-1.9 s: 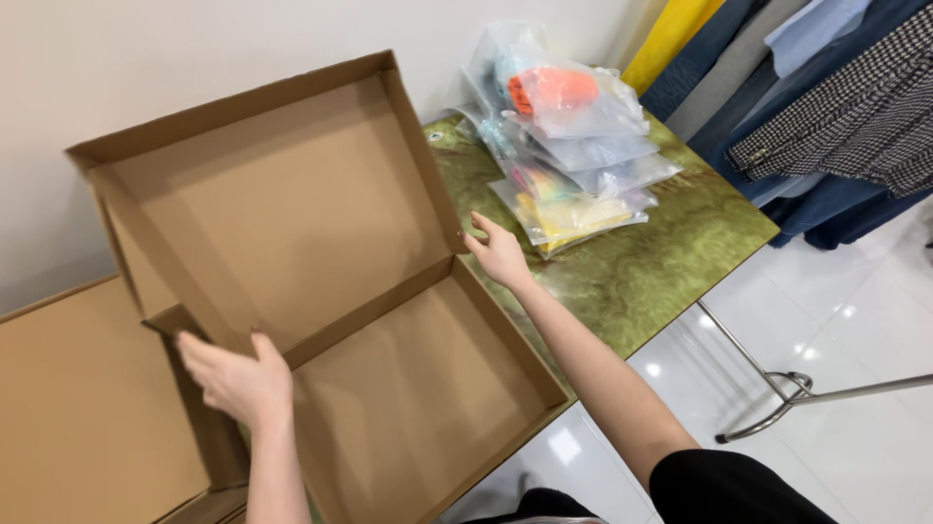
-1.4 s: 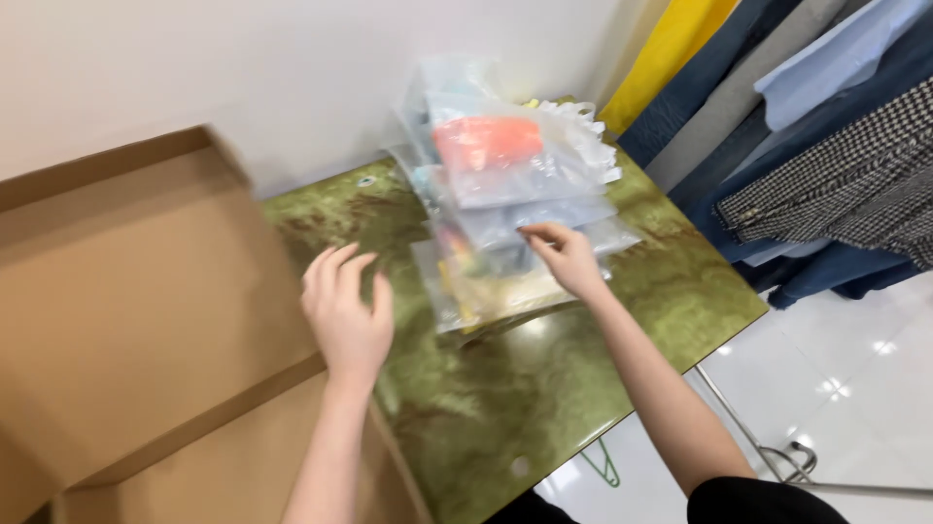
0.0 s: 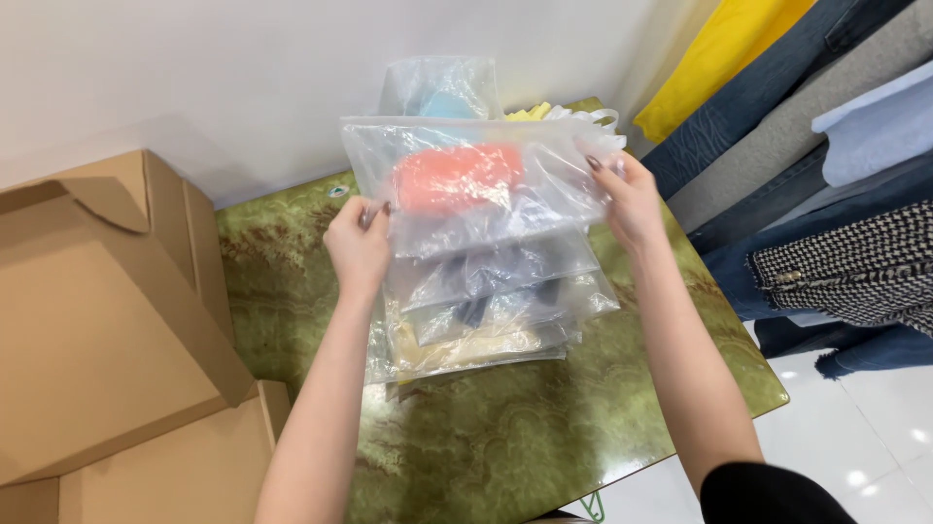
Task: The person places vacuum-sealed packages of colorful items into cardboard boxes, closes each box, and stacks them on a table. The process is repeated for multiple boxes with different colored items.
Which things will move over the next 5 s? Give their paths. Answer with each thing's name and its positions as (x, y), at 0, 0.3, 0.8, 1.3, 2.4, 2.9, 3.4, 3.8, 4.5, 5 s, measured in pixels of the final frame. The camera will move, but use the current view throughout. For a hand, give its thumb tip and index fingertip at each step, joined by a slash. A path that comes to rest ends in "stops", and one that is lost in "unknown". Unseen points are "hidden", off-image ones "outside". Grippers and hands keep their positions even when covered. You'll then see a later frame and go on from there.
clear bag with orange item: (484, 182) (488, 300) (489, 352) (467, 399) (134, 505) (174, 475) (133, 497) stops
clear bag with dark item: (496, 266) (496, 266) (496, 266) (496, 266) (496, 266) (496, 266) (496, 266) (496, 266) (477, 231) (483, 233)
left hand: (384, 210)/(380, 215) (391, 352)/(394, 354) (420, 349)/(405, 350) (331, 427)/(342, 421) outside outside/(44, 501) (63, 507)/(33, 487) (294, 379)/(298, 373) (417, 282)/(414, 294) (400, 275)/(401, 292)
right hand: (585, 156)/(593, 158) (601, 290)/(606, 286) (537, 327)/(540, 317) (530, 376)/(529, 374) (144, 516)/(131, 473) (164, 510)/(160, 461) outside/(144, 481) (498, 342)/(494, 328) (585, 235)/(587, 240) (590, 213)/(591, 201)

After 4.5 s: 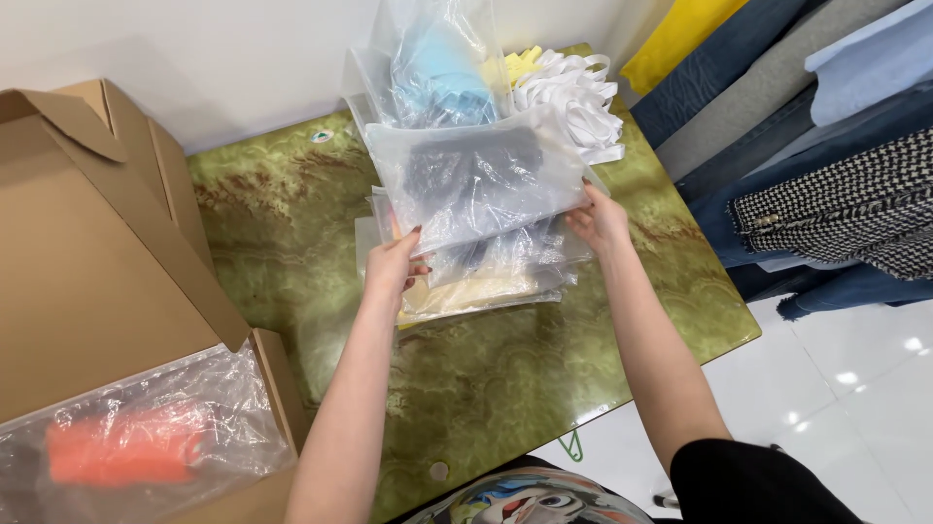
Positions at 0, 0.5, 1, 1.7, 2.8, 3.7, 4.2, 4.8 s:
clear bag with dark item: (478, 178) (491, 175) (503, 271) (496, 289) (495, 334) (234, 517) outside outside
left hand: (420, 228)/(414, 243) (404, 218)/(406, 237) (421, 348)/(428, 348) (442, 315)/(432, 320) (436, 345)/(427, 343) (186, 510)/(202, 490) outside outside
right hand: (585, 182)/(585, 189) (597, 155)/(598, 142) (611, 286)/(609, 278) (580, 258)/(585, 258) (572, 279)/(573, 280) (428, 373)/(432, 359) outside/(209, 498) (117, 364)/(144, 309)

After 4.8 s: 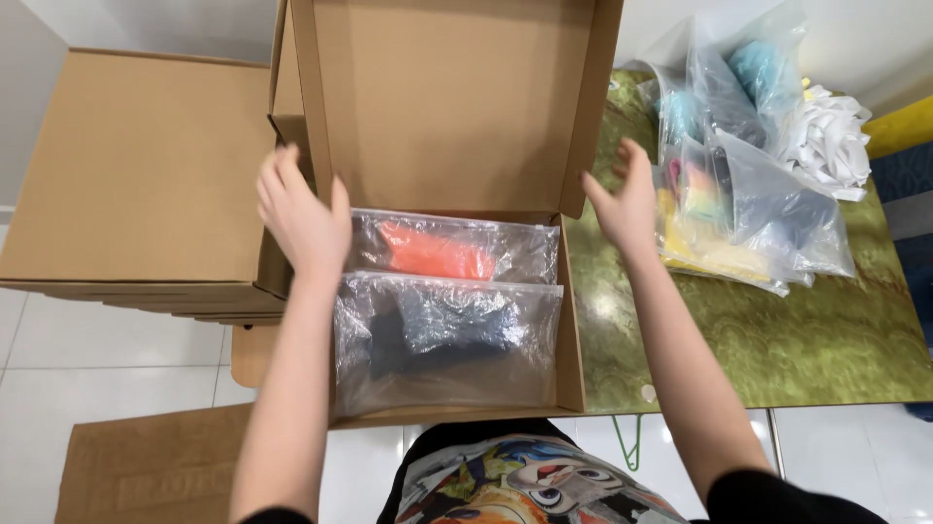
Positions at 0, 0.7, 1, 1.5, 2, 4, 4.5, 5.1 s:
brown cardboard mailer box: (455, 226) (473, 201) (513, 235) (506, 291) (506, 331) (577, 287) (563, 249) (558, 241)
left hand: (334, 181)/(295, 147) (326, 143)/(331, 156) (359, 236)/(369, 244) (380, 343)/(338, 278) (383, 443)/(360, 389) (427, 329)/(410, 312) (361, 253)/(352, 310) (355, 243)/(354, 303)
right hand: (581, 173)/(623, 139) (623, 141)/(618, 153) (618, 195)/(617, 184) (646, 296)/(668, 256) (656, 388)/(657, 340) (815, 285)/(756, 236) (775, 201)/(795, 252) (774, 185)/(806, 241)

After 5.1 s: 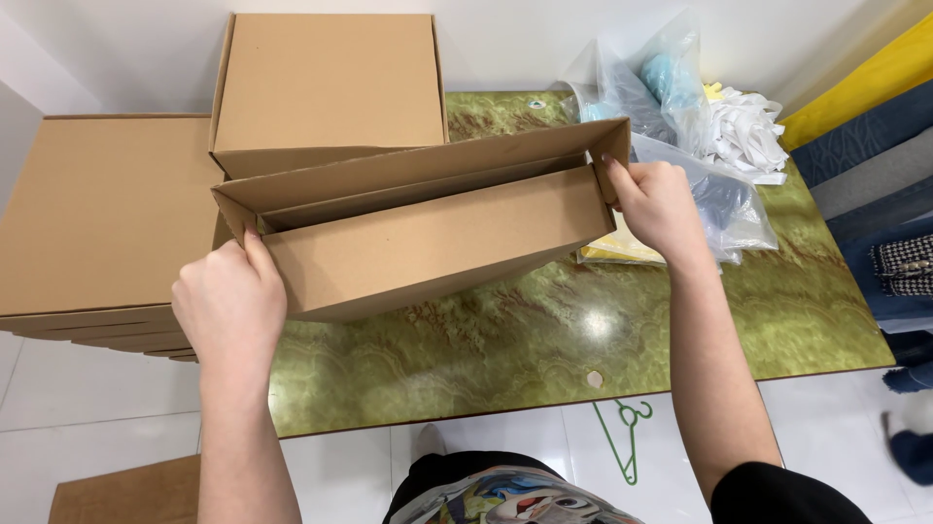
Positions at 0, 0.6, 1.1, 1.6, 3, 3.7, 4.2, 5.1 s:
brown cardboard mailer box: (430, 226) (429, 218) (435, 222) (440, 230) (448, 326) (467, 353) (461, 293) (325, 69)
left hand: (245, 240)/(250, 294) (250, 235)/(246, 211) (239, 181)/(211, 125) (275, 214)/(287, 206) (358, 391)/(331, 378) (359, 430)/(352, 402) (315, 399)/(286, 362) (177, 70)/(178, 70)
right hand: (609, 160)/(642, 203) (599, 159)/(595, 110) (619, 124)/(576, 131) (581, 188)/(570, 165) (559, 349)/(575, 317) (578, 375)/(570, 353) (615, 324)/(609, 277) (411, 64)/(439, 46)

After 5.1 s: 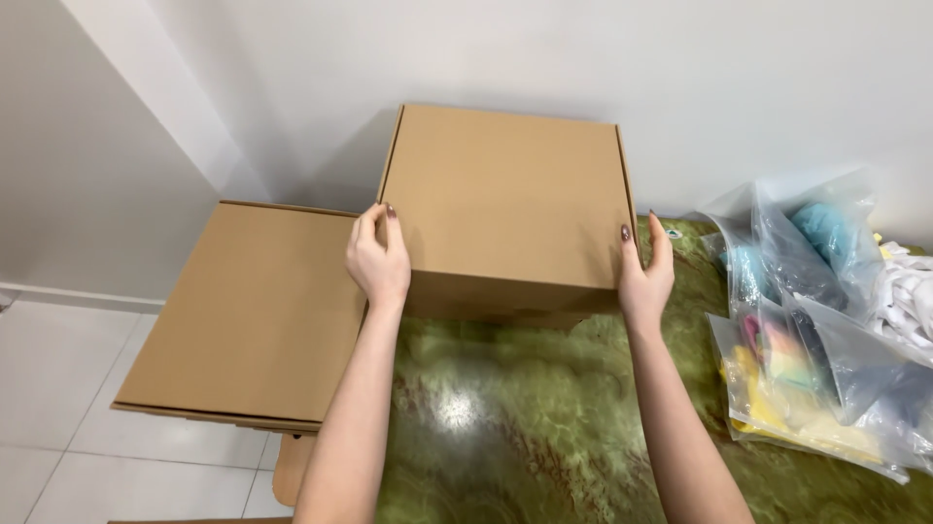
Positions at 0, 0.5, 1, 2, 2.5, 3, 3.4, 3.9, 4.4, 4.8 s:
brown cardboard mailer box: (504, 204) (511, 186) (499, 233) stops
brown cardboard mailer box: (248, 310) (248, 310) (248, 310) (277, 312) (251, 311) (199, 329) (197, 440) outside outside (565, 433)
left hand: (389, 212)/(386, 208) (409, 200)/(397, 192) (356, 404)/(336, 394) (133, 365)/(129, 373) (66, 345)/(108, 355) outside/(18, 392) outside outside outside (491, 481)/(445, 451)
right hand: (623, 233)/(651, 216) (620, 219)/(645, 208) (524, 401)/(548, 367) (292, 377)/(347, 370) (281, 366)/(329, 356) (215, 407)/(284, 368) outside/(308, 489) outside outside outside

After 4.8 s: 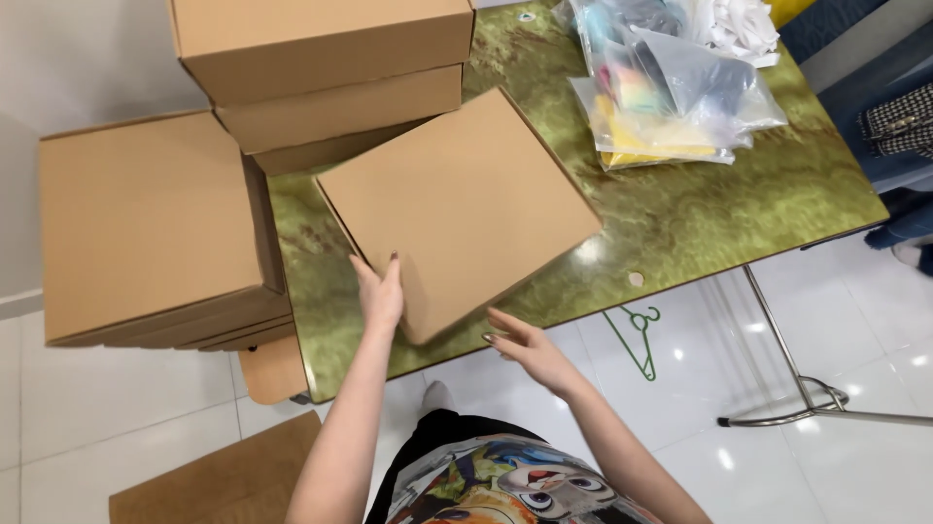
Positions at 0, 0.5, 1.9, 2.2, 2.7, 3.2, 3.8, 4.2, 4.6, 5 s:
brown cardboard mailer box: (456, 211) (461, 211) (475, 202) (455, 170) (443, 165) (421, 172) (401, 164) stops
clear bag with navy item: (710, 87) (710, 87) (710, 87) (710, 87) (710, 87) (710, 87) (710, 87) (710, 87) (701, 81) (687, 86)
left hand: (395, 254)/(352, 255) (382, 268)/(370, 287) (373, 276)/(382, 343) (353, 148)/(324, 115) (451, 311)/(437, 318) (437, 325)/(428, 353) (474, 256)/(474, 263) (632, 133)/(630, 142) (699, 58)/(659, 100) (675, 78)/(647, 106)
right hand: (493, 333)/(496, 304) (561, 233)/(573, 235) (650, 221)/(638, 204) (611, 75)/outside (609, 19)/(615, 22) outside (610, 58)/(645, 15) (800, 88)/(811, 80) (763, 99)/(764, 112) (747, 98)/(743, 107)

